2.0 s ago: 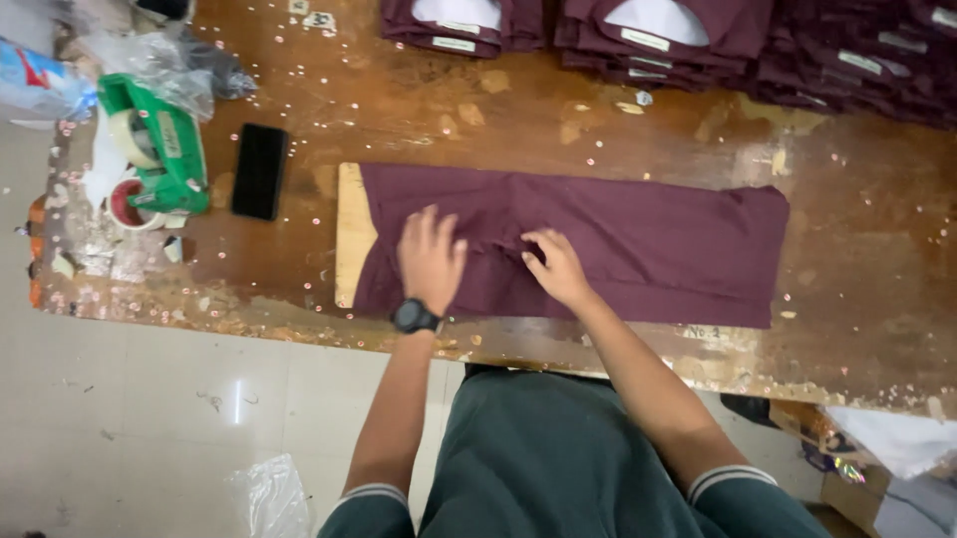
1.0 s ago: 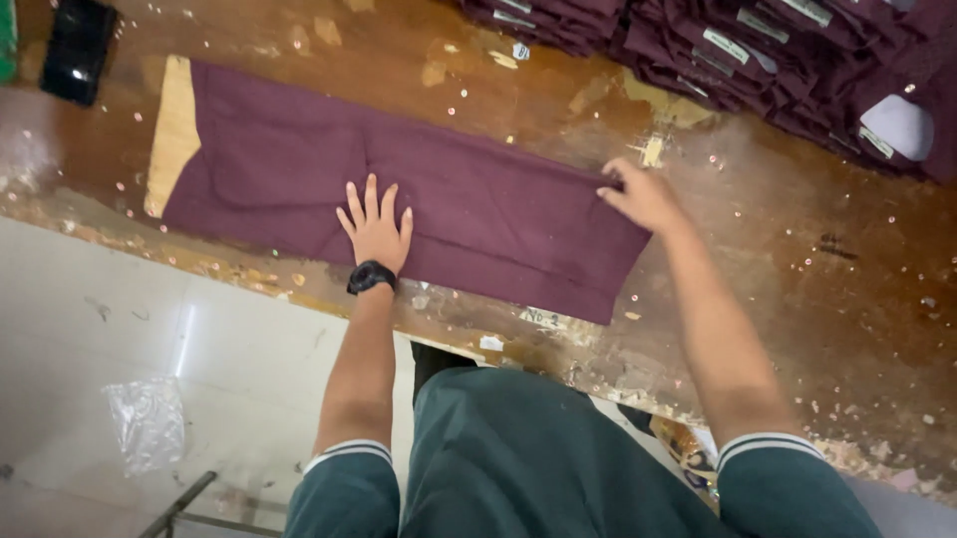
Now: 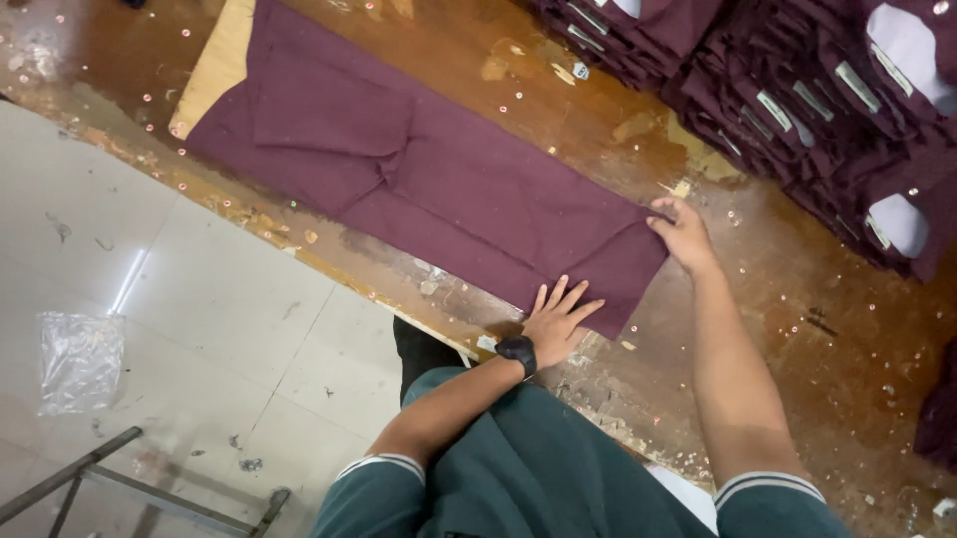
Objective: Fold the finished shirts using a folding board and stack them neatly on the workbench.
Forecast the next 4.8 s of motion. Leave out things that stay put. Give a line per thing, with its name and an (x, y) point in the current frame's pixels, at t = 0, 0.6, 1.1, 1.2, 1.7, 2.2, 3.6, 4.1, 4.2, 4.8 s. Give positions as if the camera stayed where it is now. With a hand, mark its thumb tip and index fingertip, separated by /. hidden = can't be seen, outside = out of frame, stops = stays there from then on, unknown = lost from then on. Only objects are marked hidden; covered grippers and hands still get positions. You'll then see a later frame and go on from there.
maroon shirt: (434, 179) (391, 156) (393, 158) (390, 160) (330, 115) (257, 99) (297, 126) (303, 118) (302, 108) (293, 113)
wooden folding board: (218, 67) (218, 67) (218, 67) (218, 67) (218, 67) (210, 73) (383, 214) (389, 199) (389, 195) (387, 207)
left hand: (583, 329)/(602, 300) (454, 262)/(448, 258) (507, 321)/(490, 267) (507, 317)/(488, 266) (406, 212)/(416, 214) (187, 131)/(208, 134) (266, 236)/(258, 221) (277, 206)/(273, 203) (275, 206)/(273, 204) (226, 168)/(235, 171)
right hand: (644, 221)/(650, 204) (562, 207)/(547, 188) (559, 240)/(536, 208) (558, 238)/(538, 205) (408, 127)/(419, 127) (180, 24)/(182, 18) (419, 153)/(421, 135) (413, 122)/(424, 121) (416, 123)/(426, 119) (396, 218)/(398, 221)

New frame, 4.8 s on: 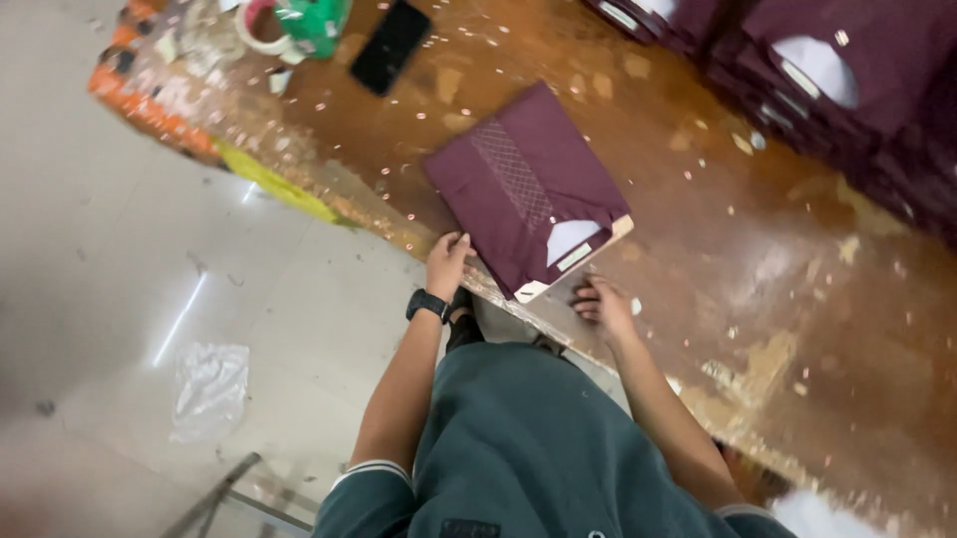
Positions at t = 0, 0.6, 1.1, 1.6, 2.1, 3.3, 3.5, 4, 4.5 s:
maroon shirt: (525, 188) (528, 182) (525, 189) (489, 194) (494, 224) outside outside outside outside
wooden folding board: (577, 263) (579, 268) (681, 352) (745, 238) (745, 238) (745, 238) (745, 238) (745, 238) (792, 239)
left hand: (470, 237)/(461, 236) (473, 228)/(472, 233) (466, 225)/(462, 227) (427, 216)/(421, 216) (437, 226)/(432, 227) outside outside outside (863, 196)/(858, 182)
right hand: (597, 276)/(592, 277) (574, 273)/(570, 274) (716, 425)/(717, 427) (572, 191)/(585, 177) (557, 228)/(556, 221) outside outside outside outside

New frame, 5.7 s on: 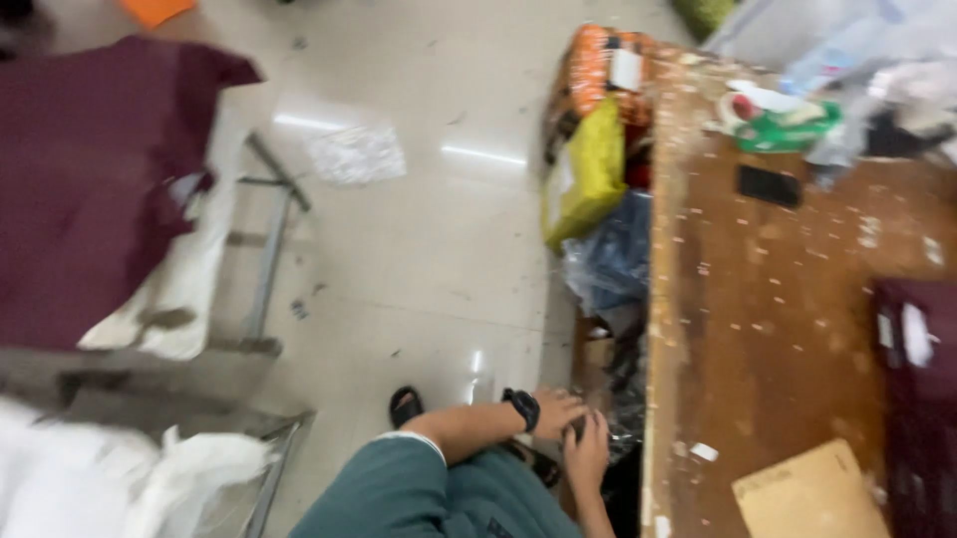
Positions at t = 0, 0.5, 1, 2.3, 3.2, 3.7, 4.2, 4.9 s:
maroon shirt: (90, 179) (90, 179) (90, 179) (87, 176) (578, 299) (678, 490) outside (792, 344)
left hand: (570, 432)/(588, 414) (337, 344)/(337, 319) (111, 265)/(117, 287) outside (437, 217)/(444, 205) (747, 380)/(745, 382) (724, 397)/(710, 398) (751, 241)/(764, 230)
right hand: (571, 428)/(584, 415) (370, 342)/(365, 314) (275, 232)/(275, 228) (279, 140)/(288, 116) (710, 455)/(727, 438) outside outside (786, 411)/(816, 419)

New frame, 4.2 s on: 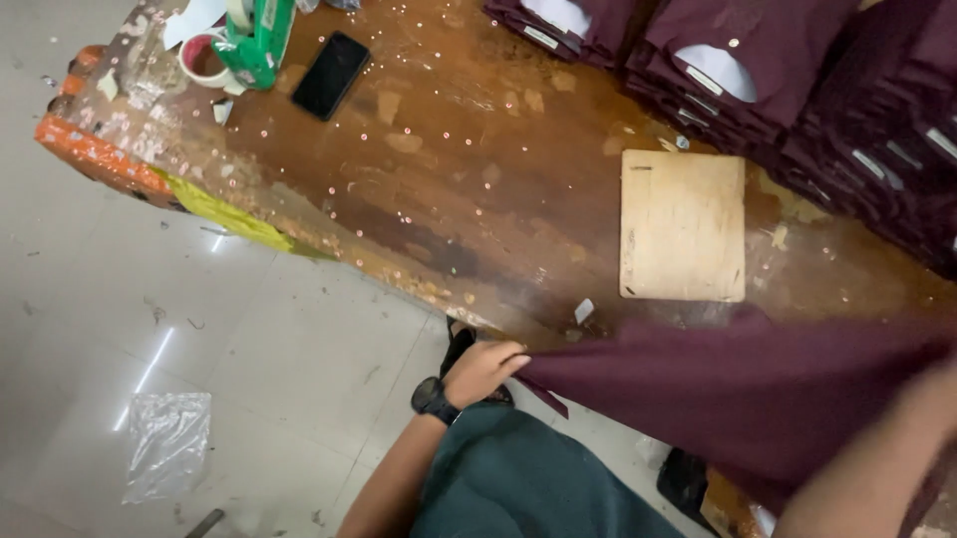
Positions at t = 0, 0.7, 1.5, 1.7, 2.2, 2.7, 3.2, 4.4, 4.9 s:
wooden folding board: (682, 226) (682, 226) (682, 226) (734, 273) (749, 274) (601, 238) (429, 197) (408, 165) (408, 165)
maroon shirt: (748, 389) (511, 180) (556, 199) (561, 207) (561, 207) (561, 207) (561, 207) (568, 229) (581, 215)
left hand: (525, 359)/(522, 361) (380, 181)/(371, 157) (459, 140)/(454, 114) (558, 221)/(561, 194) (586, 282)/(596, 261) (388, 229)/(380, 210) (306, 185)/(313, 178) (355, 316)/(349, 310) (374, 172)/(360, 142)
right hand: (932, 264)/(933, 261) (572, 228)/(591, 203) (680, 267)/(702, 256) (746, 289)/(749, 287) (809, 319)/(804, 329) unknown

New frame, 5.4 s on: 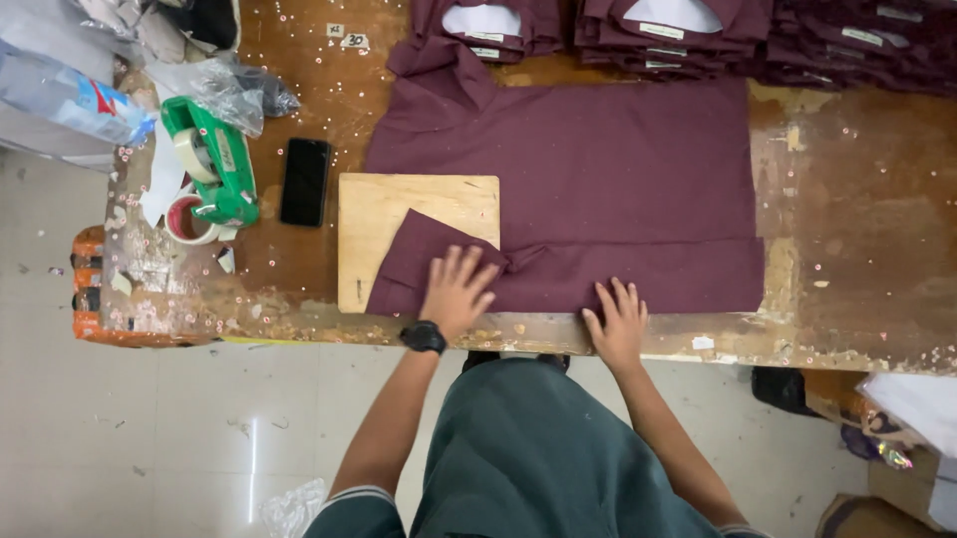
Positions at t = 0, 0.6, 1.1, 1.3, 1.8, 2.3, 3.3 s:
maroon shirt: (583, 194) (574, 197) (574, 197) (580, 193) (575, 194) (564, 245) (561, 245)
left hand: (490, 291)/(492, 262) (510, 268)/(513, 240) (498, 213)/(488, 190) (421, 115)/(394, 102) (406, 119)/(398, 131) (413, 257)/(389, 250) (526, 252)/(517, 230)
right hand: (590, 309)/(601, 284) (606, 278)/(613, 252) (732, 191)/(753, 179) (698, 122)/(709, 106) (719, 119)/(721, 103) (738, 263)/(740, 244) (649, 267)/(658, 242)

